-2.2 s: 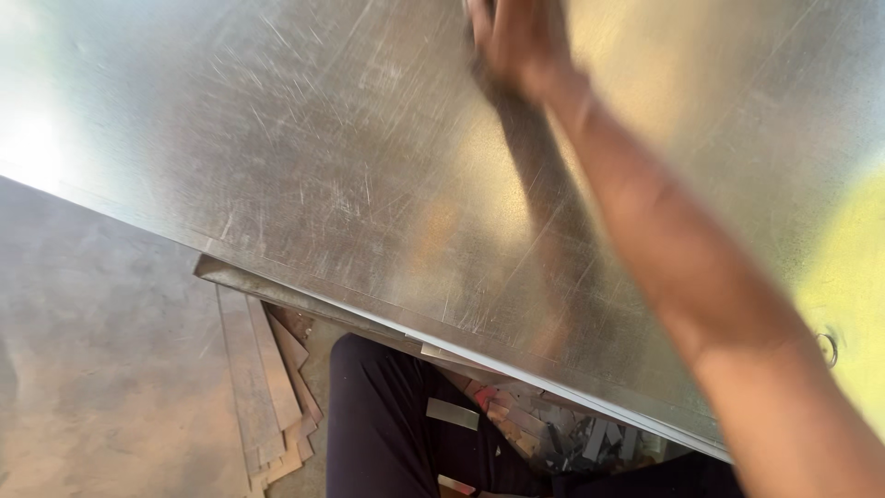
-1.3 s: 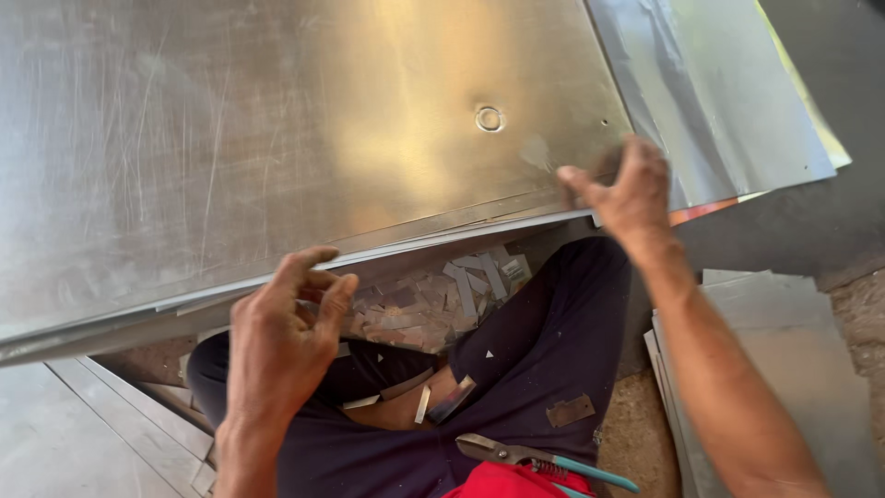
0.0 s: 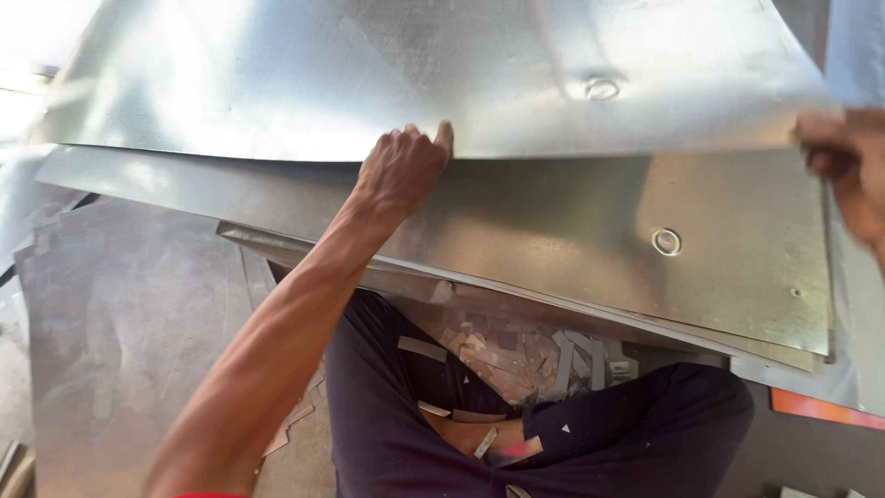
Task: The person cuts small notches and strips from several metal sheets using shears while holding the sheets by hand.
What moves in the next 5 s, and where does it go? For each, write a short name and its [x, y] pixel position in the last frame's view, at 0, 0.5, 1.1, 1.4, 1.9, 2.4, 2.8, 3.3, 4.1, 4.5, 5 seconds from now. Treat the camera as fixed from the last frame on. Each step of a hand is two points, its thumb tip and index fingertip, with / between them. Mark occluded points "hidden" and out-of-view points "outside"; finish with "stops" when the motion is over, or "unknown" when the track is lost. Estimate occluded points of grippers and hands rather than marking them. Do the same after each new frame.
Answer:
large metal sheet: [429, 76] [505, 221] [532, 267] [546, 271] [545, 271] [546, 278] [545, 281] [523, 286] [437, 319] [430, 324] [429, 316]
teal-handled shears: [517, 492] [517, 492] [517, 492] [517, 492] [517, 492] [517, 492] [517, 492] outside [584, 419] [562, 399] [587, 400]
small brown marking gauge: [675, 464] [675, 464] [738, 407] [733, 397] [751, 433] [718, 407] [631, 397] [658, 405] stops
left hand: [422, 147]/[437, 119] [536, 352]/[561, 276] [585, 342]/[663, 338] [576, 389]/[664, 341] [573, 391]/[661, 345] [594, 358]/[660, 346] [599, 365]/[663, 346] [630, 412]/[625, 400] [469, 388]/[465, 368] [465, 394]/[467, 377] [441, 373]/[450, 365]
right hand: [797, 154]/[791, 153] [721, 454]/[726, 449] [718, 423]/[736, 414] [711, 401]/[726, 395] [770, 442]/[754, 419] [714, 412]/[732, 404] [639, 402]/[653, 396] outside outside/[598, 450] [602, 458]/[580, 427] [647, 456]/[633, 446]

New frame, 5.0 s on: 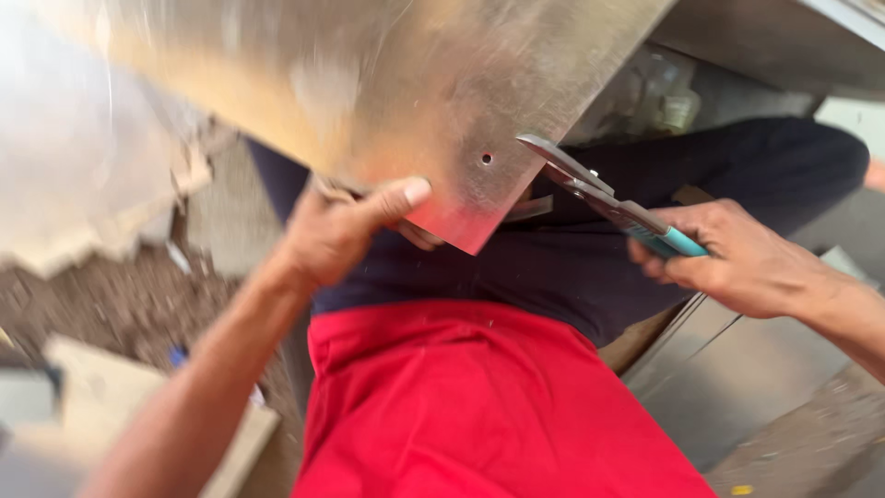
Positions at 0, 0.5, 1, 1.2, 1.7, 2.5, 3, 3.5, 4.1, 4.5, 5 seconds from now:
large metal sheet: [387, 90] [541, 74] [559, 71] [538, 65] [528, 47] [519, 28] [496, 45] [567, 34] [647, 52] [604, 50] [472, 83]
teal-handled shears: [608, 205] [618, 255] [613, 244] [613, 238] [638, 215] [664, 232] [674, 276] [662, 243] [668, 230] [671, 225] [675, 265]
left hand: [415, 190]/[427, 174] [618, 171]/[625, 163] [616, 169]/[620, 158] [604, 175]/[604, 166] [605, 191]/[608, 186] [606, 199]/[606, 188] [688, 152]/[681, 151] [668, 156]/[653, 153] [721, 170]/[714, 155] [718, 165]/[707, 162] [545, 198]/[537, 184]
right hand: [669, 271]/[650, 256] [578, 335]/[558, 273] [568, 316]/[553, 283] [564, 298]/[552, 278] [575, 278]/[576, 243] [644, 296]/[642, 283] [614, 335]/[604, 325] [602, 308]/[580, 253] [603, 287]/[593, 274] [592, 284]/[580, 265] [725, 333]/[677, 278]

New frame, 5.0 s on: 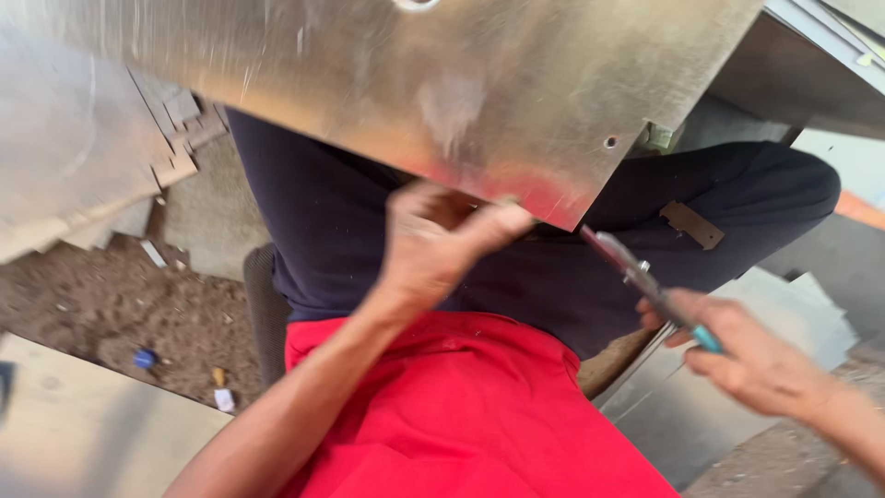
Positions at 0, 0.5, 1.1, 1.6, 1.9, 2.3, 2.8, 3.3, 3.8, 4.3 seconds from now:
large metal sheet: [442, 83] [466, 110] [449, 121] [406, 80] [470, 70] [482, 78] [442, 76] [444, 90] [424, 82] [440, 81]
teal-handled shears: [647, 286] [631, 225] [603, 233] [597, 275] [568, 248] [578, 247] [573, 264] [601, 236] [610, 235] [598, 220]
left hand: [516, 211]/[509, 195] [523, 215]/[505, 182] [499, 247]/[497, 219] [519, 185]/[530, 184] [615, 171]/[614, 156] [622, 176]/[621, 158] [457, 124]/[462, 127] [509, 144]/[527, 132] [565, 153]/[565, 139] [635, 165]/[635, 145]
right hand: [695, 357]/[649, 299] [688, 280]/[650, 247] [667, 277]/[657, 269] [595, 365]/[569, 322] [549, 324]/[535, 290] [556, 315]/[543, 299] [578, 348]/[558, 310] [632, 312]/[614, 282] [600, 329]/[581, 281] [549, 294]/[538, 291]

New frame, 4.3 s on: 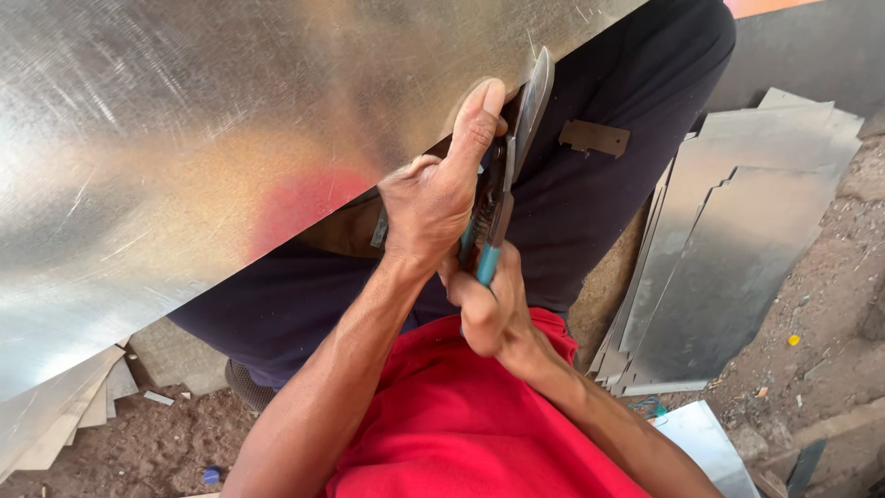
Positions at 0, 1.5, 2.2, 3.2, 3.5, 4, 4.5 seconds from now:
large metal sheet: [242, 131] [173, 206] [178, 185] [176, 182] [213, 150] [135, 161] [154, 166]
teal-handled shears: [503, 173] [492, 259] [571, 194] [484, 201] [490, 177] [523, 191] [519, 294]
left hand: [488, 115]/[487, 88] [206, 318]/[202, 298] [310, 199]/[340, 178] [403, 143]/[405, 127] [460, 136]/[460, 106] [423, 96]/[436, 77] [438, 137]/[436, 97]
right hand: [463, 284]/[458, 282] [567, 306]/[595, 255] [569, 254]/[552, 241] [473, 305]/[446, 273] [457, 286]/[451, 275] [554, 249]/[561, 241] [550, 363]/[573, 347]

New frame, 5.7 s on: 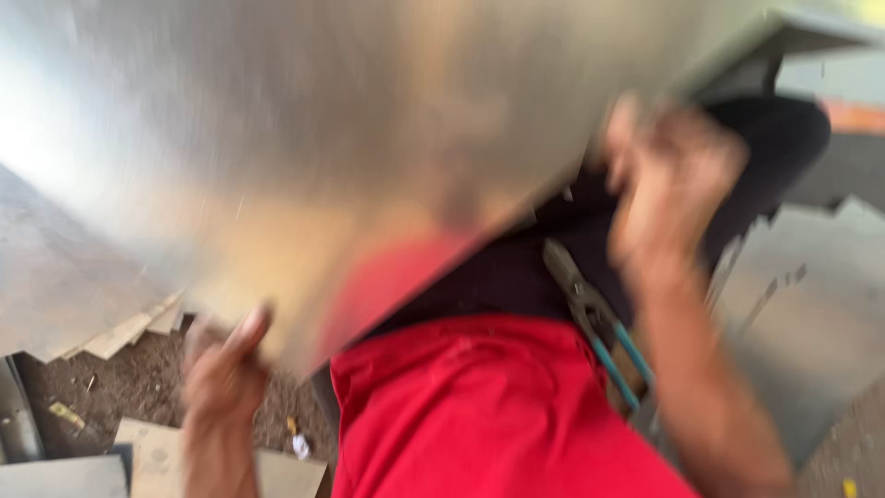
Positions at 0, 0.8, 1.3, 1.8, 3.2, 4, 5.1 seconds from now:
large metal sheet: [359, 138] [436, 69] [432, 48] [439, 51] [607, 45] [605, 60] [448, 66]
teal-handled shears: [590, 315] [590, 315] [590, 315] [590, 315] [692, 320] [656, 260] [549, 242]
small brown marking gauge: hidden [696, 69] [739, 61] [707, 69] [645, 222] stops
left hand: [255, 320]/[240, 337] [540, 168]/[547, 194] [544, 167]/[543, 202] [546, 173]/[547, 204] [721, 148]/[713, 158] [711, 163]/[708, 160] [408, 218]/[412, 216]
right hand: [629, 134]/[627, 149] [711, 100]/[711, 94] [799, 73]/[797, 37] [745, 96]/[728, 83] [674, 356]/[657, 339] [662, 335]/[639, 306] [608, 326]/[550, 271]

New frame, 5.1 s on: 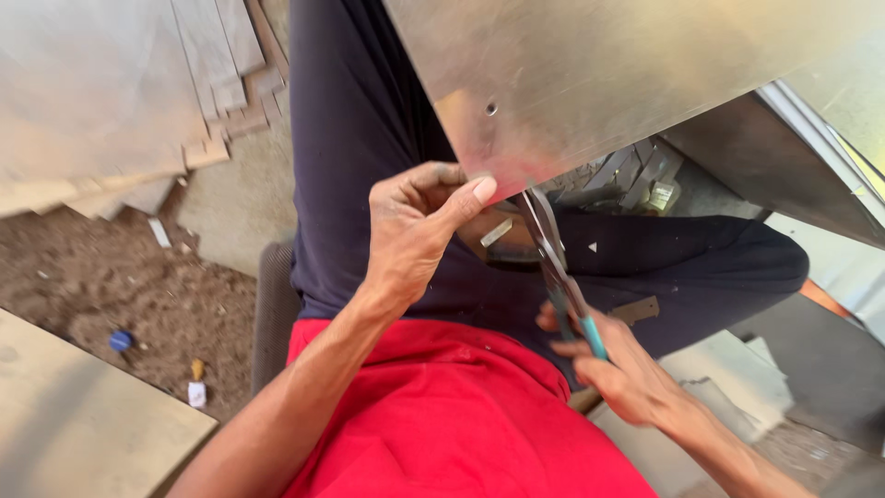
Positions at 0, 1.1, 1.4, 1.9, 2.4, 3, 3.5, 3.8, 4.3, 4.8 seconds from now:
large metal sheet: [608, 69] [570, 54] [558, 48] [558, 41] [551, 25] [442, 9] [417, 15] outside [705, 109] [756, 130]
teal-handled shears: [557, 274] [536, 238] [528, 221] [519, 205] [633, 318] [499, 175] [506, 168] [538, 180] [688, 331] [681, 320]
small metal strip: hidden [471, 179] [473, 173] [447, 157] hidden hidden hidden hidden hidden hidden
left hand: [487, 183]/[487, 184] [477, 197]/[474, 205] [483, 198]/[476, 207] [446, 201]/[438, 203] [495, 156]/[488, 167] [330, 137]/[331, 95] [299, 114]/[312, 92] [342, 48]/[336, 83] [771, 242]/[763, 248] [789, 248]/[769, 260]
right hand: [588, 366]/[549, 299] [551, 315]/[544, 306] [544, 296]/[542, 293] [545, 290]/[541, 289] [606, 331]/[594, 317] [563, 255]/[518, 213] [564, 223]/[553, 206] [598, 252]/[565, 225] [622, 394]/[612, 327] [624, 375]/[615, 332]

